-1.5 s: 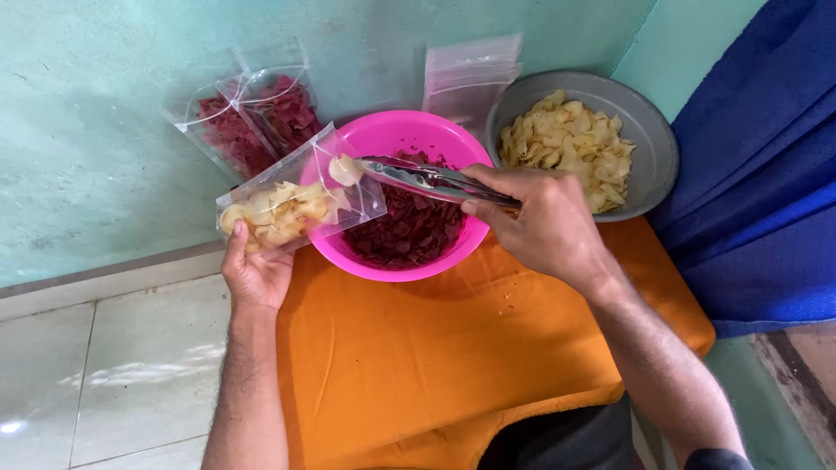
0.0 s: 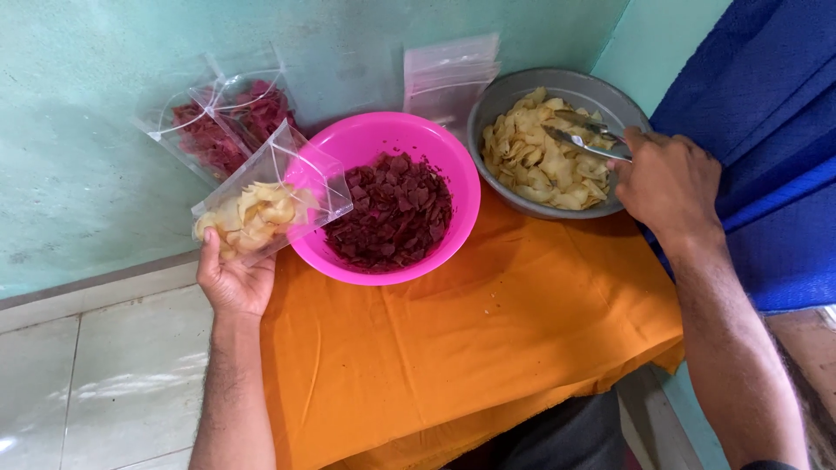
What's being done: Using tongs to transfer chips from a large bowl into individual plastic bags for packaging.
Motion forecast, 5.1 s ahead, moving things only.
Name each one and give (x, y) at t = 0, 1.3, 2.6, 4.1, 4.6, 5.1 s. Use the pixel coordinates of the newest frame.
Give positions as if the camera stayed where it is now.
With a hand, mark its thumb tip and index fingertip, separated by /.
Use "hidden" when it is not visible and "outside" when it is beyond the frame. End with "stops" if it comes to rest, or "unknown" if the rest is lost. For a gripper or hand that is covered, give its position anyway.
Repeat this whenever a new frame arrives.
clear plastic bag of yellow chips: (270, 204) (271, 199) (277, 194) (268, 201) (249, 197) (215, 194)
metal tongs: (590, 136) (607, 145) (448, 164) (388, 168) (441, 133) (432, 142)
yellow chip: hidden hidden (352, 141) (308, 198) hidden hidden
left hand: (211, 231)/(231, 198) (216, 228)/(232, 193) (210, 216)/(231, 201) (205, 228)/(211, 208) (176, 219)/(215, 206) (161, 237)/(208, 227)
right hand: (616, 164)/(630, 146) (628, 167)/(637, 137) (482, 189)/(481, 156) (427, 193)/(414, 163) (448, 171)/(471, 133) (435, 182)/(461, 137)

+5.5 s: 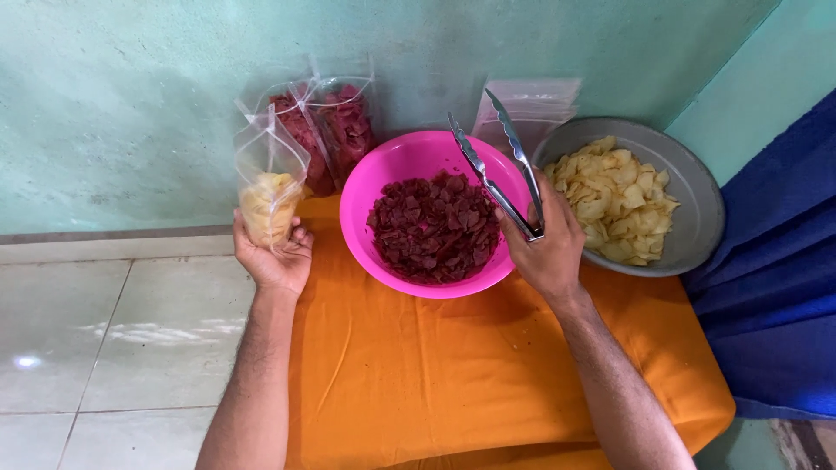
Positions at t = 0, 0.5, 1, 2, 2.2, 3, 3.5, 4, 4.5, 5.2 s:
clear plastic bag of yellow chips: (270, 185) (241, 188) (290, 185) (298, 166) (300, 166) (320, 170) (311, 172) (324, 166) (299, 162) (301, 180)
metal tongs: (504, 168) (502, 169) (501, 169) (482, 180) (482, 179) (517, 159) (490, 183) (650, 166) (626, 189) (634, 194)
left hand: (231, 210)/(275, 216) (224, 216)/(275, 221) (238, 216)/(273, 211) (245, 213)/(276, 194) (254, 212)/(276, 194) (279, 231)/(277, 185) (262, 212)/(290, 192) (305, 242)/(285, 184) (249, 212)/(299, 186) (233, 211)/(295, 189)
right hand: (501, 204)/(533, 168) (499, 206)/(528, 172) (501, 208)/(527, 173) (487, 213)/(512, 173) (481, 216)/(514, 172) (551, 191)/(523, 206) (520, 233)/(514, 196) (624, 197)/(646, 181) (638, 208)/(652, 185) (636, 211)/(655, 201)

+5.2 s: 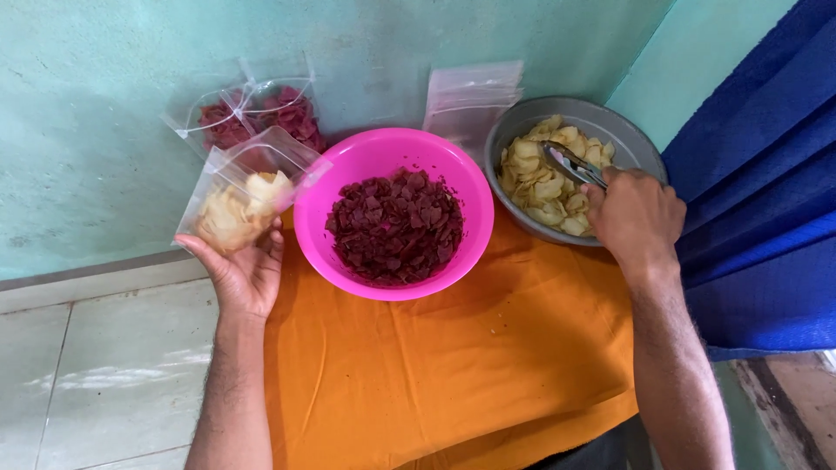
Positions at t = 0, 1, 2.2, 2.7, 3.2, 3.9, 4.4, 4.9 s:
clear plastic bag of yellow chips: (248, 196) (250, 177) (298, 204) (294, 203) (299, 219) (272, 200) (236, 205) (252, 203)
metal tongs: (584, 171) (570, 174) (381, 190) (402, 187) (383, 210) (437, 168) (428, 194) (558, 167)
left hand: (175, 239)/(244, 206) (214, 226)/(239, 187) (224, 217)/(254, 217) (218, 216)/(253, 215) (218, 219)/(250, 216) (190, 216)/(231, 199) (192, 232)/(216, 211) (197, 224)/(222, 207)
right hand: (588, 187)/(604, 176) (584, 191)/(588, 172) (411, 199)/(401, 185) (439, 208)/(439, 181) (410, 224)/(408, 207) (454, 206)/(463, 164) (434, 224)/(453, 183) (566, 199)/(585, 159)

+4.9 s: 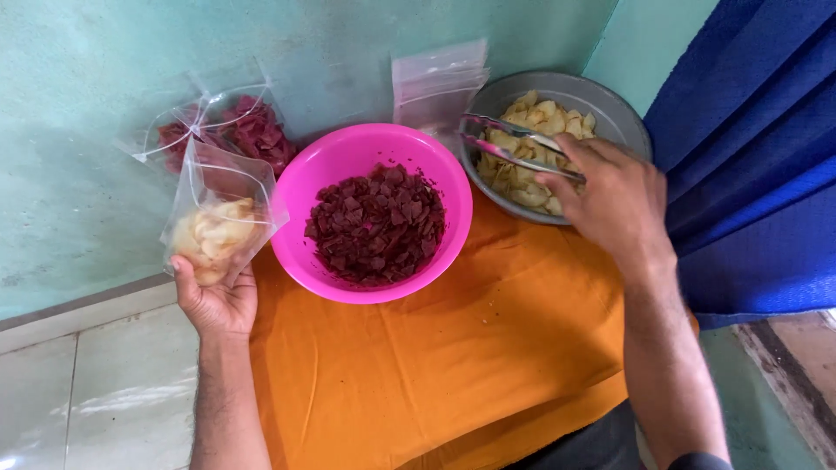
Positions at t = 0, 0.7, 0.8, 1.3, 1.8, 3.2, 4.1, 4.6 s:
clear plastic bag of yellow chips: (223, 219) (244, 218) (245, 217) (268, 216) (275, 218) (278, 226) (175, 222) (168, 236)
metal tongs: (529, 148) (561, 150) (560, 147) (532, 157) (422, 199) (359, 216) (400, 182) (402, 180)
yellow chip: hidden hidden hidden (453, 121) (330, 189) hidden hidden hidden
left hand: (167, 248)/(194, 227) (180, 257)/(216, 217) (183, 257)/(215, 217) (218, 250)/(216, 218) (222, 249)/(207, 219) (226, 251)/(212, 215) (160, 264)/(194, 229) (173, 258)/(209, 238)
right hand: (541, 180)/(555, 136) (586, 152)/(570, 138) (574, 168)/(578, 139) (550, 181)/(555, 157) (444, 225)/(437, 192) (378, 231)/(378, 205) (422, 213)/(437, 167) (420, 213)/(437, 167)

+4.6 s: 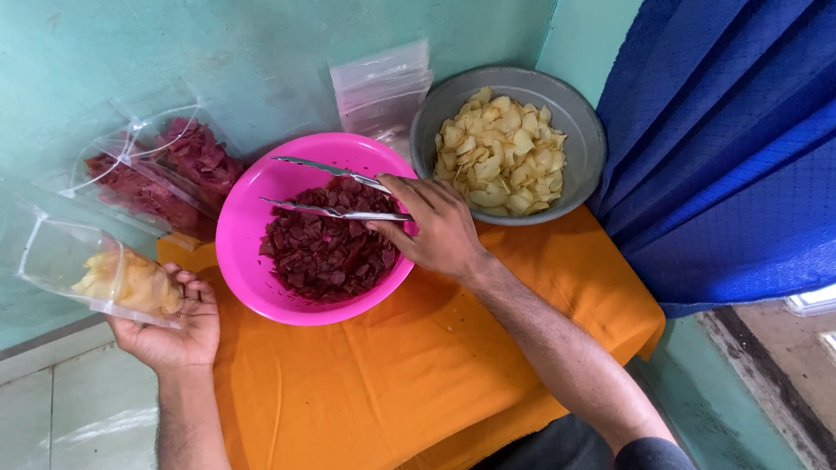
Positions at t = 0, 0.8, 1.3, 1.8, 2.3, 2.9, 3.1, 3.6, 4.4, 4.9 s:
clear plastic bag of yellow chips: (107, 272) (145, 263) (139, 245) (155, 242) (159, 241) (195, 234) (216, 236) (224, 236) (183, 235) (194, 241)
metal tongs: (347, 195) (349, 195) (392, 183) (481, 155) (504, 148) (479, 146) (399, 191) (308, 219) (489, 124) (508, 146)
yellow chip: hidden hidden hidden hidden hidden (402, 108) (303, 167) (207, 212) hidden hidden
left hand: (113, 294)/(155, 268) (111, 287)/(146, 245) (104, 291)/(150, 258) (103, 289)/(142, 258) (101, 286)/(144, 254) (121, 270)/(153, 250) (142, 268)/(171, 249) (155, 268)/(174, 238) (118, 279)/(154, 239) (120, 276)/(152, 252)
right hand: (370, 226)/(382, 179) (370, 226)/(379, 177) (395, 193)/(392, 159) (490, 182)/(520, 171) (511, 167)/(535, 169) (491, 176)/(506, 150) (434, 221)/(433, 186) (330, 242)/(331, 206) (496, 156)/(528, 116) (521, 168)/(541, 149)

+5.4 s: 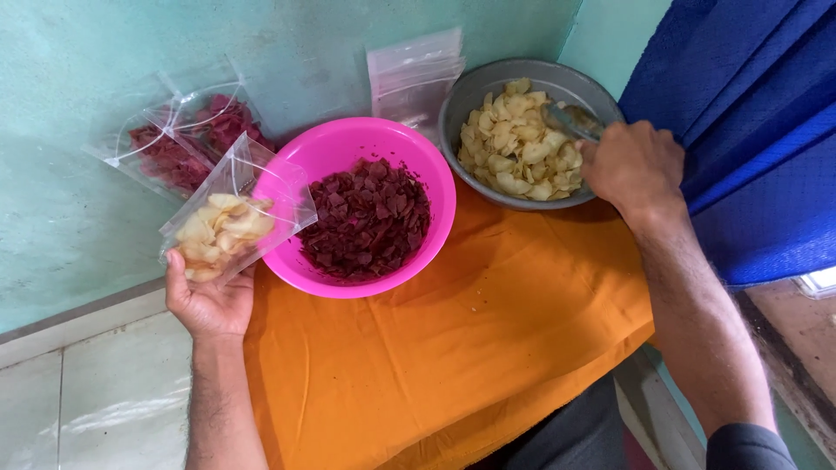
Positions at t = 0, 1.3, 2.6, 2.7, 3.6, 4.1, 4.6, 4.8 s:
metal tongs: (579, 125) (563, 120) (374, 177) (412, 147) (558, 122) (504, 126) (379, 179) (358, 185)
yellow chip: hidden hidden hidden hidden hidden (438, 104) (289, 171) (273, 178)
left hand: (169, 247)/(193, 224) (173, 252)/(204, 213) (172, 245)/(201, 223) (167, 244)/(196, 222) (172, 252)/(202, 212) (178, 246)/(211, 214) (176, 241)/(209, 218) (173, 243)/(205, 220)
right hand: (589, 141)/(616, 154) (563, 135)/(586, 117) (409, 204)/(405, 165) (443, 174)/(442, 140) (562, 136)/(582, 117) (534, 148)/(542, 126) (415, 195)/(415, 171) (414, 197)/(395, 177)

